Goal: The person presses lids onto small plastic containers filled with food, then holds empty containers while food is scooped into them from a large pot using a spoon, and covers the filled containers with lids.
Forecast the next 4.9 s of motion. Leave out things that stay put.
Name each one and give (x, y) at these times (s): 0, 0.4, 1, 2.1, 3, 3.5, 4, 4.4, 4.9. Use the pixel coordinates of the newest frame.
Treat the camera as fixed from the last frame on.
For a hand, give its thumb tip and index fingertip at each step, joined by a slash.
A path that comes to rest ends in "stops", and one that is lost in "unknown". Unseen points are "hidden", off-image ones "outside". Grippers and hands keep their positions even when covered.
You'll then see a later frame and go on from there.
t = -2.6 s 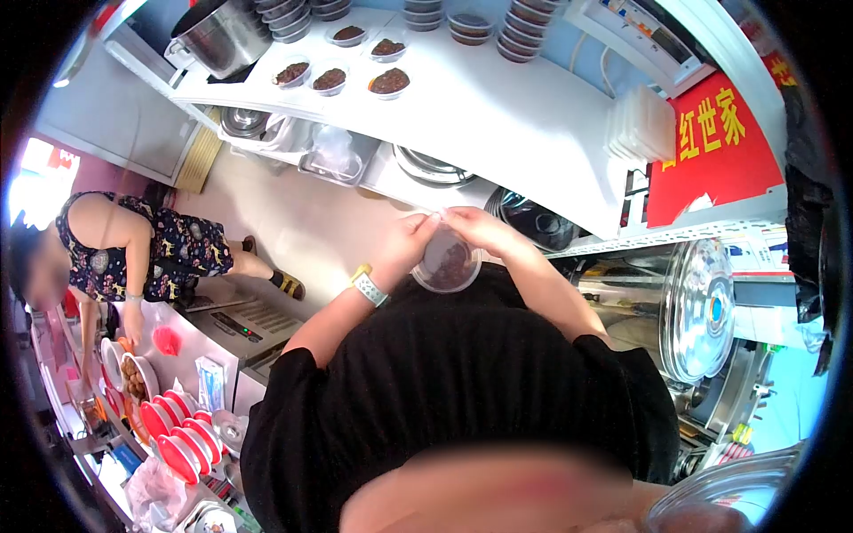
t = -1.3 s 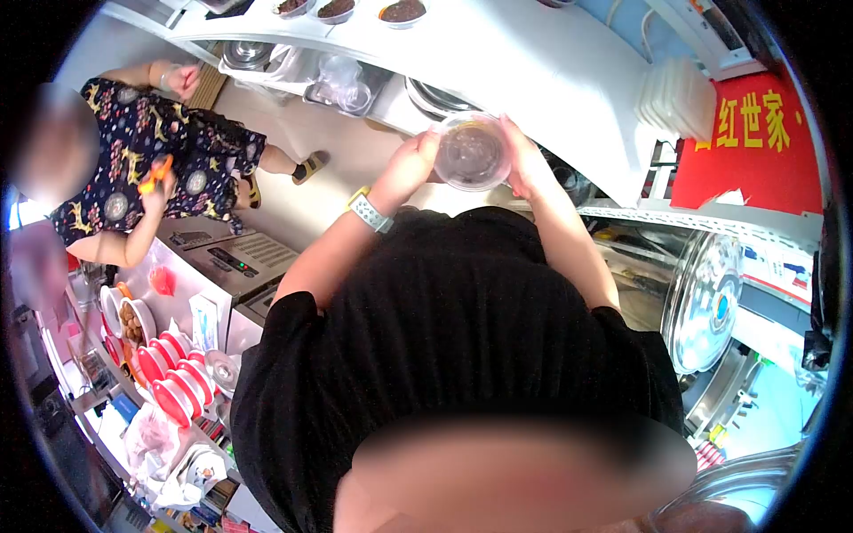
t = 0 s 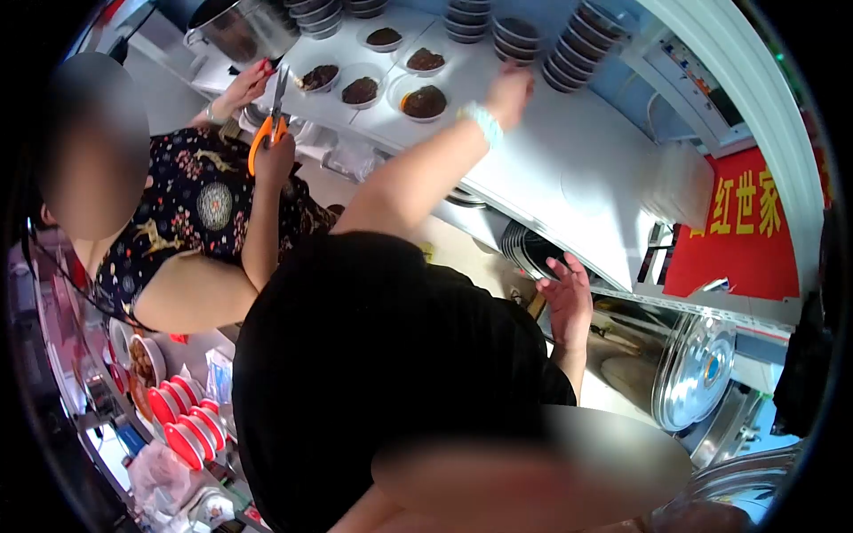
left hand: (528, 78)/(525, 68) (407, 278)/(411, 272) (313, 391)/(314, 385) stops
right hand: (580, 275)/(567, 253) (621, 485)/(601, 459) (512, 201)/(509, 190) (521, 192)/(520, 185) stops

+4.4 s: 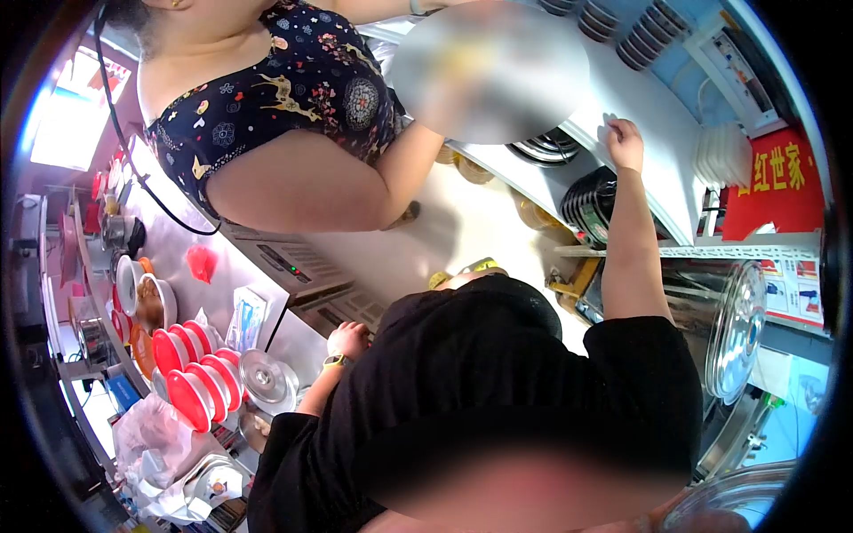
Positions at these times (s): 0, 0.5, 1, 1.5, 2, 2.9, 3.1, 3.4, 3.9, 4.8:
right hand: (614, 132)/(613, 123) (613, 131)/(612, 123) (612, 131)/(611, 123) (613, 131)/(612, 123) (613, 132)/(612, 123) (614, 132)/(613, 123) (614, 133)/(612, 123) (614, 131)/(612, 123) (574, 45)/(572, 29) (564, 27)/(562, 9)

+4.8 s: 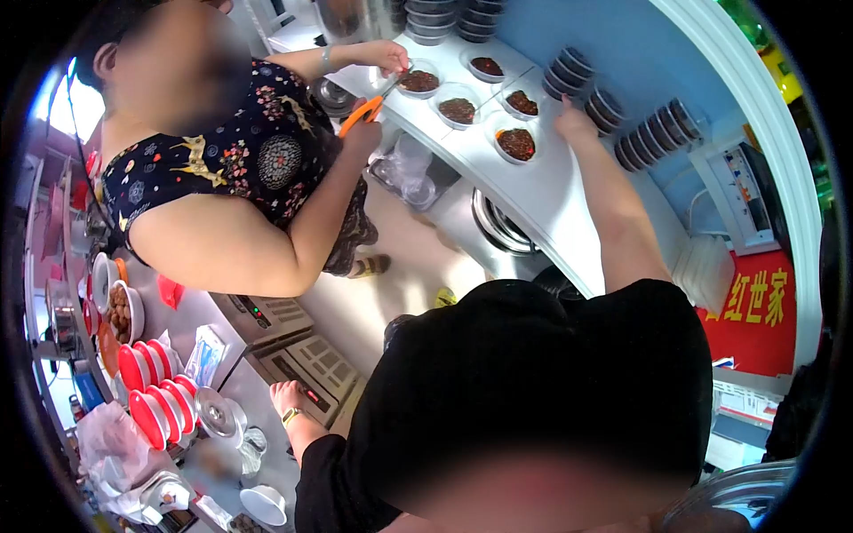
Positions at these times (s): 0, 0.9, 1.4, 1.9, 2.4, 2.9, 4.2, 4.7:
right hand: (562, 119)/(565, 95) (497, 9)/outside (547, 119)/(533, 84) (584, 262)/(579, 245) (596, 244)/(589, 240) stops

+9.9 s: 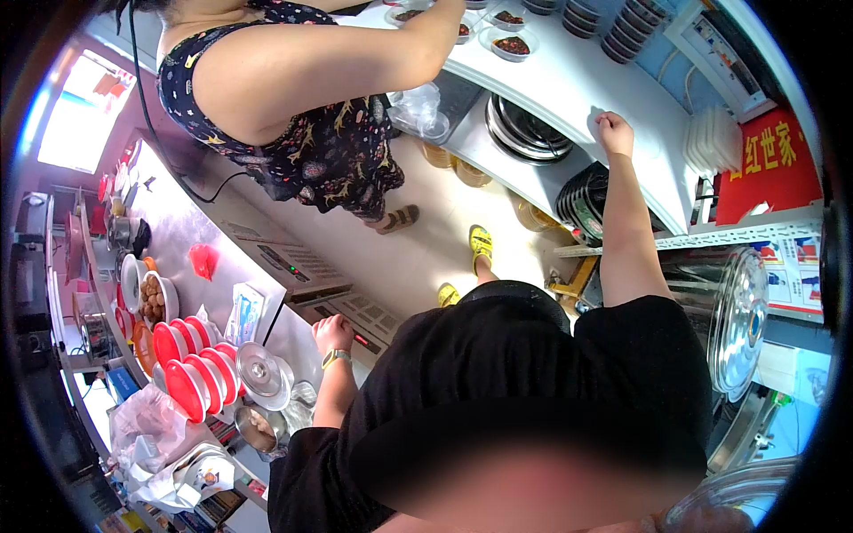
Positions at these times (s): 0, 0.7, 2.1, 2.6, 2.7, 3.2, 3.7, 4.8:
left hand: (343, 320)/(343, 323) (344, 321)/(344, 323) (343, 320)/(343, 323) (344, 320)/(343, 323) (343, 320)/(343, 323) (342, 320)/(342, 323) (352, 319)/(353, 313) (486, 51)/(482, 44)
right hand: (603, 119)/(599, 117) (604, 120)/(599, 118) (604, 119)/(600, 117) (604, 119)/(599, 118) (603, 119)/(599, 118) (603, 119)/(599, 118) (617, 135)/(620, 120) (547, 39)/(545, 40)

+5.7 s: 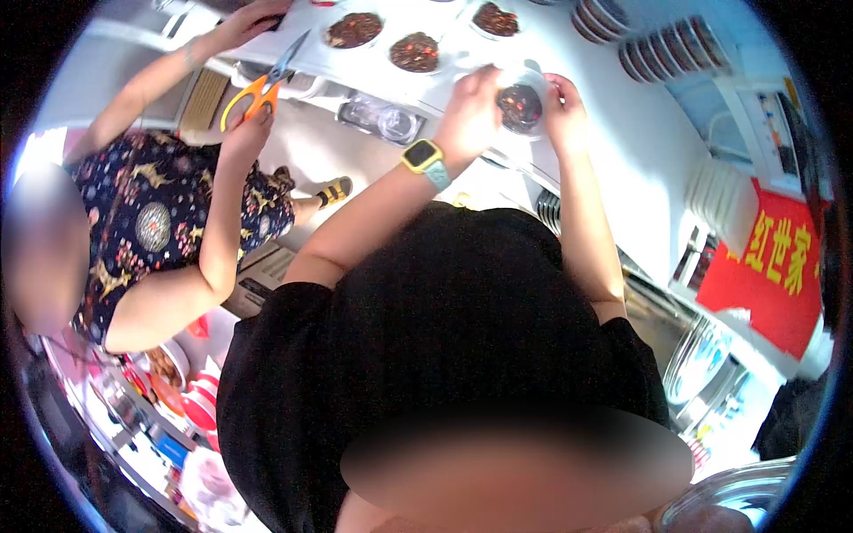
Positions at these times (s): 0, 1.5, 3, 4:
small plastic container of food: (518, 107) (584, 156) (514, 115) (514, 115)
clear round plastic lid: (521, 101) (582, 151) (517, 111) (517, 111)
clear round plastic lid: hidden hidden (370, 138) (343, 170)
plastic bag of clear lids: (371, 113) (371, 113) (371, 113) (387, 107)
left hand: (492, 103)/(496, 80) (598, 184)/(603, 159) (372, 194)/(371, 186) (347, 174)/(350, 169)
right hand: (551, 88)/(548, 80) (602, 146)/(597, 123) (409, 166)/(409, 153) (389, 98)/(401, 83)

